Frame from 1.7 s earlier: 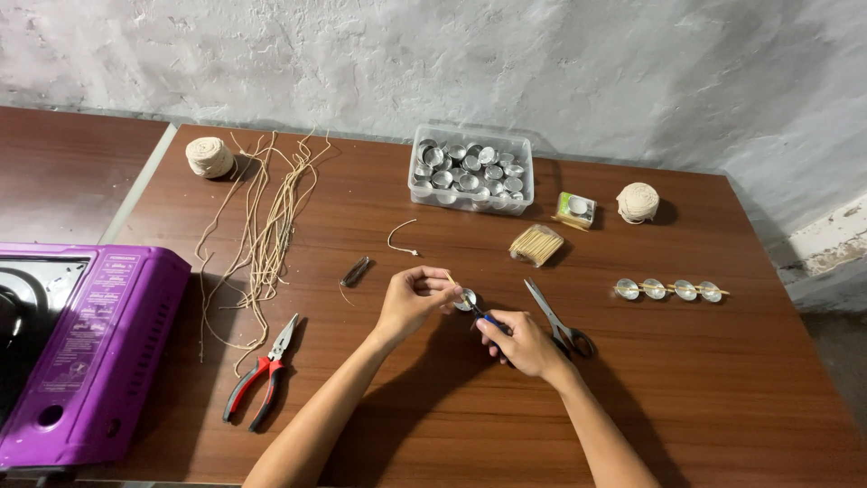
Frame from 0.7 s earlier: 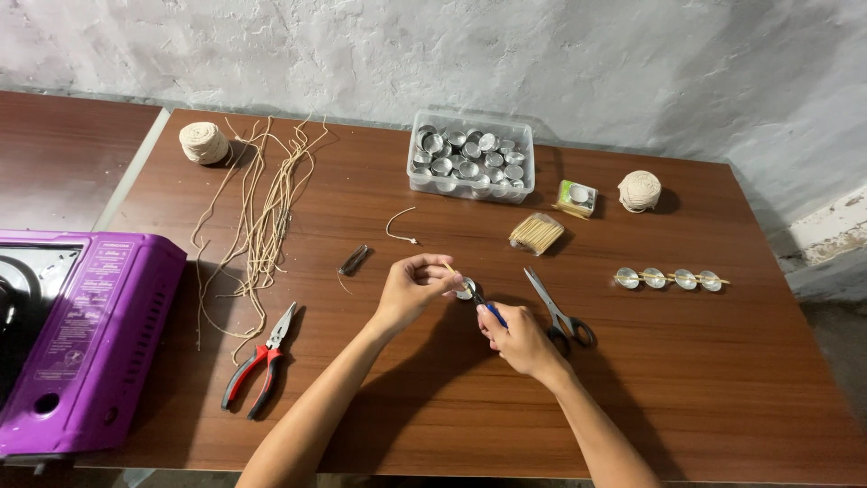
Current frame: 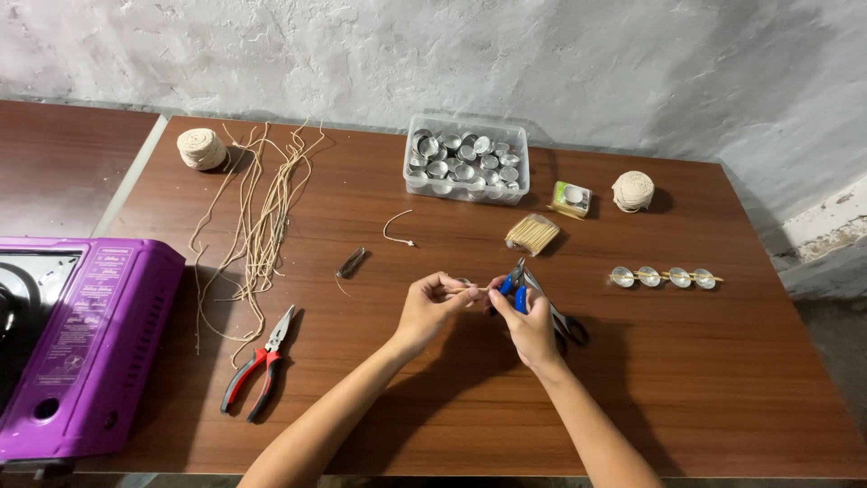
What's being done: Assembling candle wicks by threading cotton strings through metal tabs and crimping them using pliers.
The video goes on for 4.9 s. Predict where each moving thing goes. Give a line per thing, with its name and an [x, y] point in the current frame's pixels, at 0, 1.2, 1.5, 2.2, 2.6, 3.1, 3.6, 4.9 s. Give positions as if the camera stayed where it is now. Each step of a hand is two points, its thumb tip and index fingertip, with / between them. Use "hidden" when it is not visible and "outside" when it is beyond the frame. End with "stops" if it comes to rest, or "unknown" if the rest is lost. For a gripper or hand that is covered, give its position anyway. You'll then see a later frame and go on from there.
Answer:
blue-handled cutters: [513, 285] [485, 302] [484, 303] stops
right hand: [487, 290]/[489, 283] [478, 300]/[474, 311] [476, 300]/[470, 314] [476, 292]/[471, 323] [477, 294]/[476, 324] [480, 295]/[479, 327] [482, 298]/[478, 326] [479, 294]/[471, 333]

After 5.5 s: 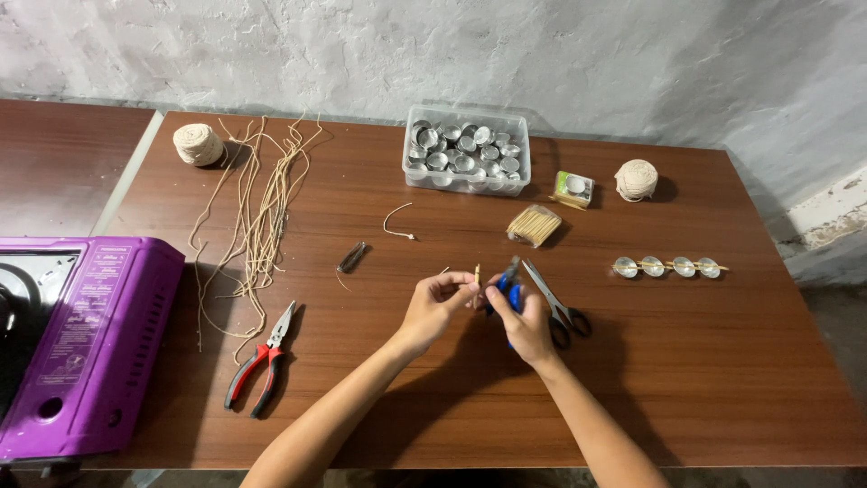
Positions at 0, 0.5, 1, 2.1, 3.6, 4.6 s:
blue-handled cutters: [507, 285] [520, 284] [524, 283] [519, 287] [523, 292] [507, 317]
thin wooden stick: [477, 279] [485, 295] [491, 297] [488, 296] [452, 257] [472, 277]
left hand: [483, 285]/[482, 280] [490, 301]/[489, 292] [497, 304]/[497, 297] [490, 302]/[489, 292] [455, 265]/[454, 256] [475, 285]/[473, 275]
right hand: [485, 288]/[482, 286] [495, 285]/[498, 277] [494, 292]/[503, 283] [490, 293]/[499, 282] [514, 277]/[510, 264] [474, 294]/[474, 286]

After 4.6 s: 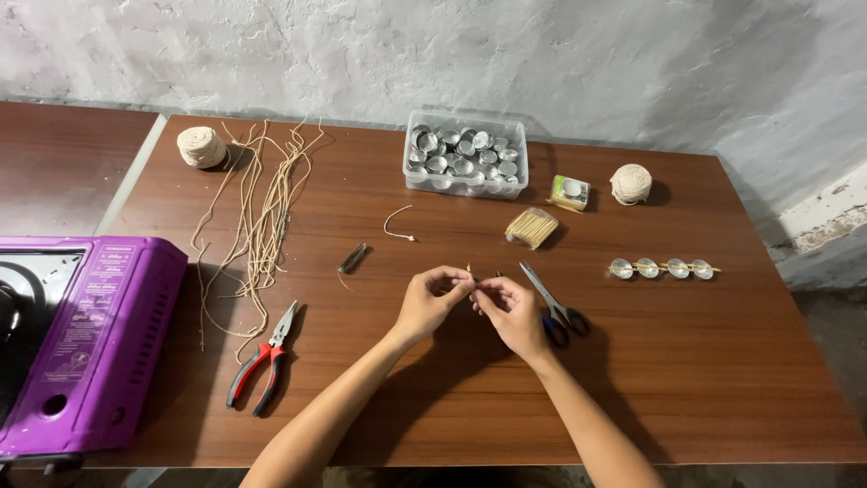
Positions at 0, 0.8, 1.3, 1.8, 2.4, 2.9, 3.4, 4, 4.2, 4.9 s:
thin wooden stick: [471, 277] [469, 283] [465, 284] [438, 257] [432, 249] [448, 253] [455, 259] stops
short cotton wick: [443, 271] [443, 271] [443, 271] [443, 271] [453, 264] [463, 258] [460, 263] [462, 263] [463, 264] hidden
left hand: [475, 285]/[472, 275] [464, 283]/[466, 278] [460, 281]/[462, 277] [425, 248]/[423, 242] [417, 240]/[415, 236] [430, 246]/[435, 245] [446, 255]/[450, 254] [452, 256]/[450, 252] [453, 259]/[451, 255] [448, 262]/[439, 247]
right hand: [473, 294]/[474, 286] [480, 296]/[480, 290] [478, 295]/[476, 290] [465, 265]/[456, 260] [450, 263]/[452, 255] [458, 264]/[462, 257] [462, 268]/[462, 265] [465, 269]/[466, 263] stops

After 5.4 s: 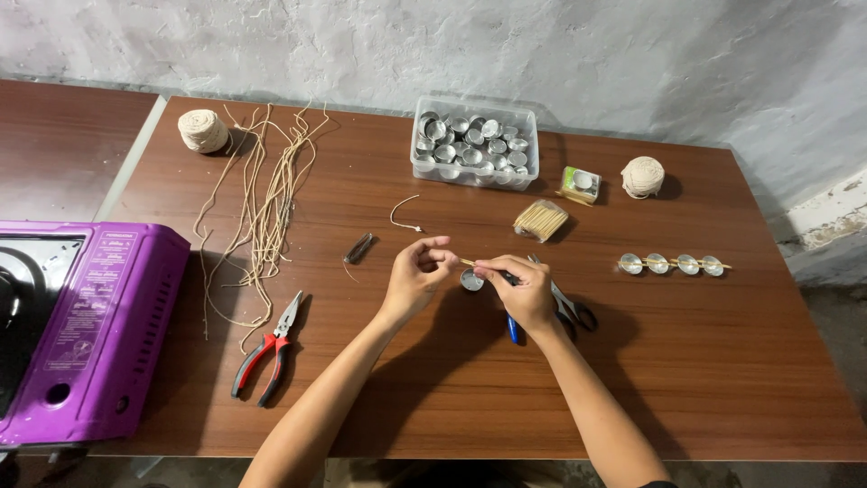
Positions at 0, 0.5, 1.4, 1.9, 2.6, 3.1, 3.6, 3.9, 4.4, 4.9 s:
thin wooden stick: [469, 262] [471, 262] [470, 264] [471, 266] [476, 270] [476, 271] [474, 271] [474, 272] [441, 231] [433, 224]
short cotton wick: hidden hidden hidden hidden [480, 268] [480, 271] [476, 273] [475, 273] [443, 231] [435, 224]
left hand: [457, 261]/[449, 239] [463, 264]/[453, 241] [459, 266]/[442, 248] [457, 271]/[437, 254] [466, 272]/[452, 251] [465, 270]/[448, 256] [463, 272]/[447, 260] [461, 273]/[447, 262] [426, 236]/[413, 231] [418, 229]/[405, 224]
right hand: [477, 264]/[474, 267] [480, 260]/[475, 264] [480, 263]/[476, 262] [481, 264]/[477, 264] [488, 270]/[485, 268] [487, 271]/[484, 271] [485, 272]/[483, 269] [482, 273]/[480, 270] [471, 298]/[475, 267] [464, 293]/[455, 283]

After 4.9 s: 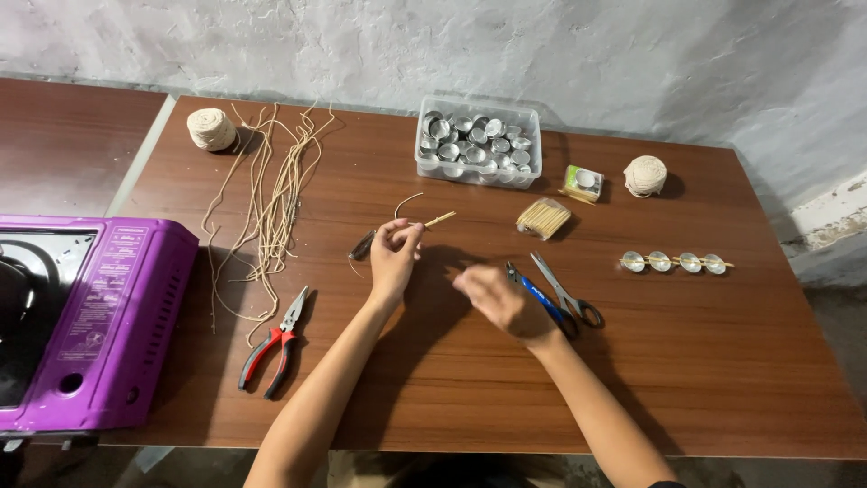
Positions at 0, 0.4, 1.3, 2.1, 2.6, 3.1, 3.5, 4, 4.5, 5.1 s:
aluminum tealight cup: [472, 275] [469, 274] [468, 274] [468, 274] [468, 274] [468, 274] [468, 275] [505, 264] [601, 260] [607, 267]
thin wooden stick: [436, 221] [464, 246] [470, 268] [468, 269] [468, 271] [467, 273] [466, 274] [504, 262] [601, 258] [607, 265]
short cotton wick: [438, 221] [466, 246] [470, 271] [468, 272] [468, 272] [467, 273] [468, 274] [505, 262] [601, 258] [607, 265]
left hand: [421, 225]/[408, 221] [447, 246]/[432, 238] [457, 270]/[443, 258] [454, 271]/[440, 257] [455, 270]/[439, 255] [448, 263]/[434, 251] [437, 256]/[424, 254] [437, 257]/[424, 254] [443, 260]/[429, 252] [445, 262]/[431, 253]
right hand: [466, 288]/[457, 278] [471, 291]/[477, 255] [480, 271]/[476, 270] [483, 273]/[479, 271] [483, 274]/[480, 268] [477, 293]/[477, 262] [468, 291]/[468, 265] [504, 280]/[506, 254] [597, 279]/[606, 253] [601, 285]/[609, 261]

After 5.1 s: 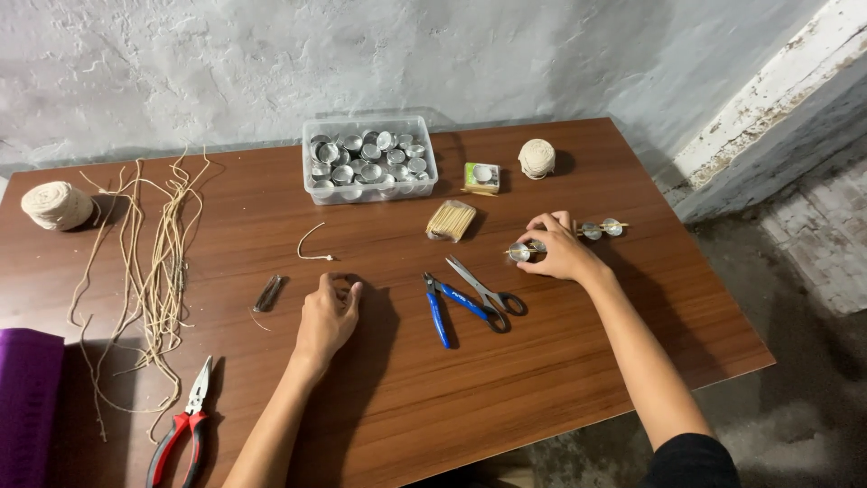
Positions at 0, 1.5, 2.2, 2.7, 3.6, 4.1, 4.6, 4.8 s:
left hand: [359, 287]/[345, 281] [354, 301]/[348, 288] [386, 422]/[372, 366] [344, 437]/[314, 387] [306, 481]/[267, 482] [267, 433]/[256, 434] [252, 313]/[255, 297] [262, 306]/[260, 300]
right hand: [519, 271]/[521, 246] [464, 308]/[461, 295] [447, 320]/[441, 310] [456, 312]/[445, 308] [462, 351]/[459, 324] [433, 320]/[425, 299] [425, 309]/[419, 294] [424, 310]/[419, 293]

